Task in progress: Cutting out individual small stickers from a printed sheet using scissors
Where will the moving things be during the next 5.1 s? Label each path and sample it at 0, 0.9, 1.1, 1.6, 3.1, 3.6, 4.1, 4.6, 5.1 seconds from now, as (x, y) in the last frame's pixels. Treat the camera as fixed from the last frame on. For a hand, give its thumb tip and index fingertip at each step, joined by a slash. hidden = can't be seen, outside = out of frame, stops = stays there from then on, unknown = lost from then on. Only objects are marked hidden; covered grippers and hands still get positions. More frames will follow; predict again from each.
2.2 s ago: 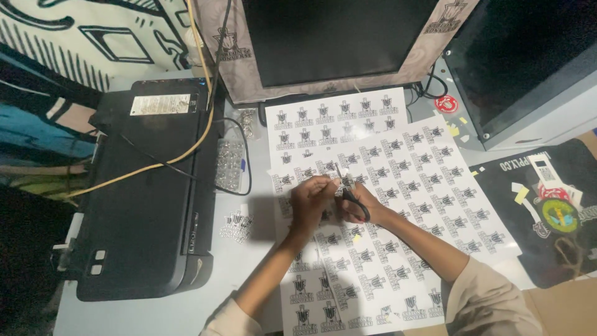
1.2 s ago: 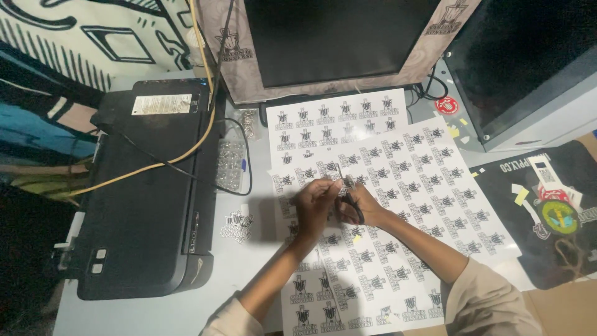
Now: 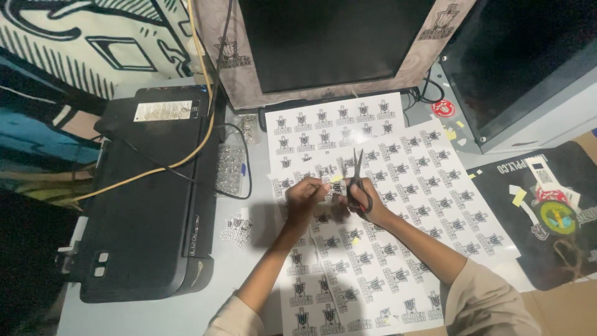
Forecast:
black-handled scissors: (357, 180) (359, 178) (358, 178) (358, 176) (367, 165) (377, 158) (367, 169) (367, 169) (362, 174)
small printed logo sticker piece: (336, 188) (332, 187) (332, 186) (331, 187) (337, 183) (342, 176) (336, 183) (333, 184) (328, 187)
left hand: (327, 186)/(325, 188) (324, 185)/(324, 190) (325, 183)/(325, 187) (323, 178)/(327, 187) (340, 193)/(338, 190) (337, 189)/(334, 187) (327, 183)/(325, 185) (327, 183)/(324, 183) (322, 180)/(322, 181)
right hand: (348, 184)/(343, 199) (332, 187)/(334, 186) (331, 186)/(332, 187) (333, 186)/(336, 186) (336, 178)/(339, 166) (357, 160)/(359, 158) (342, 178)/(343, 173) (339, 180)/(343, 170) (334, 189)/(336, 179)

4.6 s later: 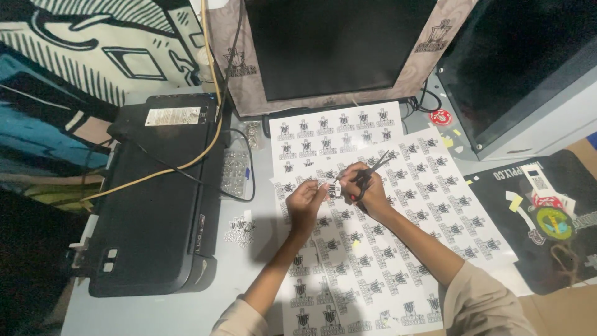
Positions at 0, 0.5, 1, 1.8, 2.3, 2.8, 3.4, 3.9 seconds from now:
black-handled scissors: (367, 174) (362, 178) (351, 191) (347, 205) stops
small printed logo sticker piece: (334, 188) (329, 190) (328, 197) (338, 203) stops
left hand: (328, 187)/(325, 187) (323, 183)/(323, 185) (327, 187)/(327, 186) (337, 197)/(332, 202) stops
right hand: (340, 184)/(343, 175) (334, 193)/(337, 183) (337, 204)/(331, 208) (338, 226)/(337, 217) (339, 226)/(336, 225) (339, 226)/(340, 227) stops

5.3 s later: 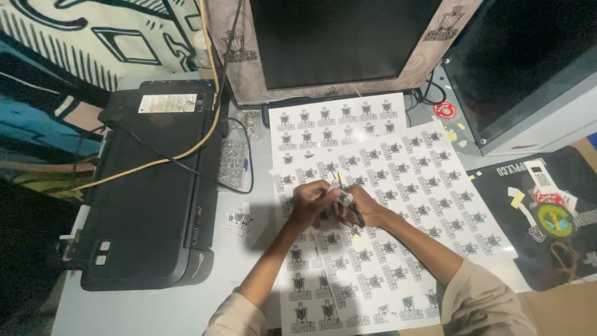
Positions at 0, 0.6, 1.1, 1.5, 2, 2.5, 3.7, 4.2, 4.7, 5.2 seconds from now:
small printed logo sticker piece: (343, 198) (344, 198) (333, 194) (333, 194) (333, 193) (337, 196) (325, 193) stops
left hand: (338, 193)/(331, 201) (337, 194)/(330, 201) (331, 182)/(330, 188) (330, 184)/(329, 191) (330, 184)/(329, 189) (334, 186)/(330, 191) (327, 182)/(325, 185) stops

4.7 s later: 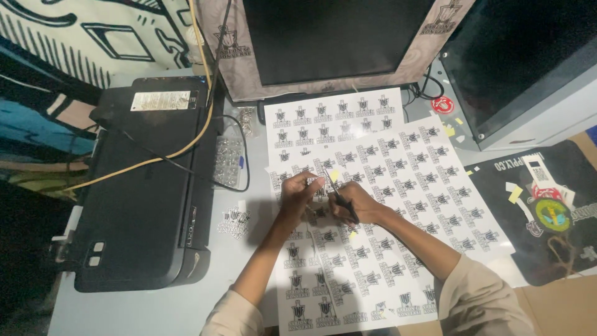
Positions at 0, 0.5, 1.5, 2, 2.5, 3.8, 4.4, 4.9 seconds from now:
black-handled scissors: (338, 197) (339, 197) (338, 198) (341, 196) (342, 195) (342, 195) (341, 195) (348, 183)
small printed logo sticker piece: (320, 191) (320, 193) (318, 192) (329, 193) (335, 194) (334, 195) (332, 195) (330, 191)
right hand: (328, 214)/(337, 217) (330, 215)/(337, 217) (326, 215)/(336, 216) (330, 215)/(347, 219) (333, 209)/(348, 217) (331, 207)/(348, 217) (330, 213)/(348, 221) (331, 195)/(340, 209)

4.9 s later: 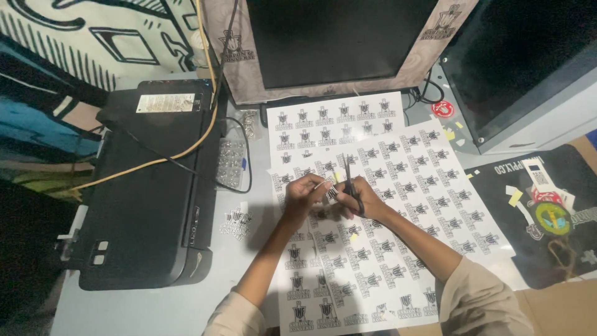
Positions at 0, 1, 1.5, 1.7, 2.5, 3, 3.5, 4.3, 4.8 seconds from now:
black-handled scissors: (349, 185) (369, 166) (364, 164) (363, 165) (351, 165) (348, 163) (340, 175) (331, 179) (334, 173)
small printed logo sticker piece: (331, 192) (337, 175) (332, 172) (332, 174) (323, 174) (320, 179) (311, 172) (307, 167) (299, 167)
left hand: (331, 185)/(329, 186) (314, 300)/(339, 299) unknown
right hand: (333, 196)/(341, 211) (346, 170)/(346, 167) (343, 167)/(344, 164) (341, 169)/(341, 166) (331, 177)/(331, 175) (324, 176)/(323, 175) (319, 191)/(315, 183) (320, 196)/(323, 196) (323, 190)/(321, 183)

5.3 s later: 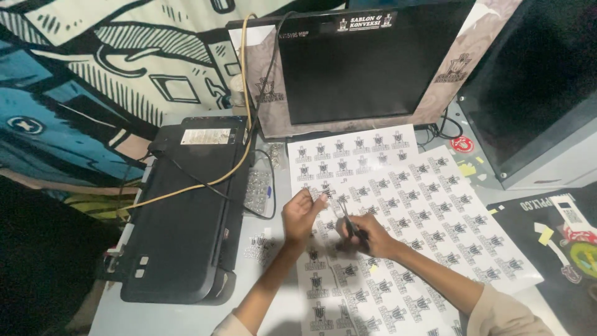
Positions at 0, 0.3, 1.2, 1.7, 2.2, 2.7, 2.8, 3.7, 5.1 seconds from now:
small printed logo sticker piece: (326, 194) (331, 202) (335, 206) (340, 209) (347, 217) stops
left hand: (328, 196)/(323, 198) (335, 205)/(326, 210) (341, 214)/(328, 203) (345, 215)/(338, 209) (348, 214)/(342, 218) (351, 217)/(346, 222) stops
right hand: (345, 244)/(343, 239) (351, 248)/(344, 240) (354, 249)/(347, 241) (352, 250)/(343, 240) (350, 251)/(334, 230) (356, 249)/(333, 224) (354, 251)/(332, 225) (353, 248)/(337, 227) (354, 247)/(337, 227)

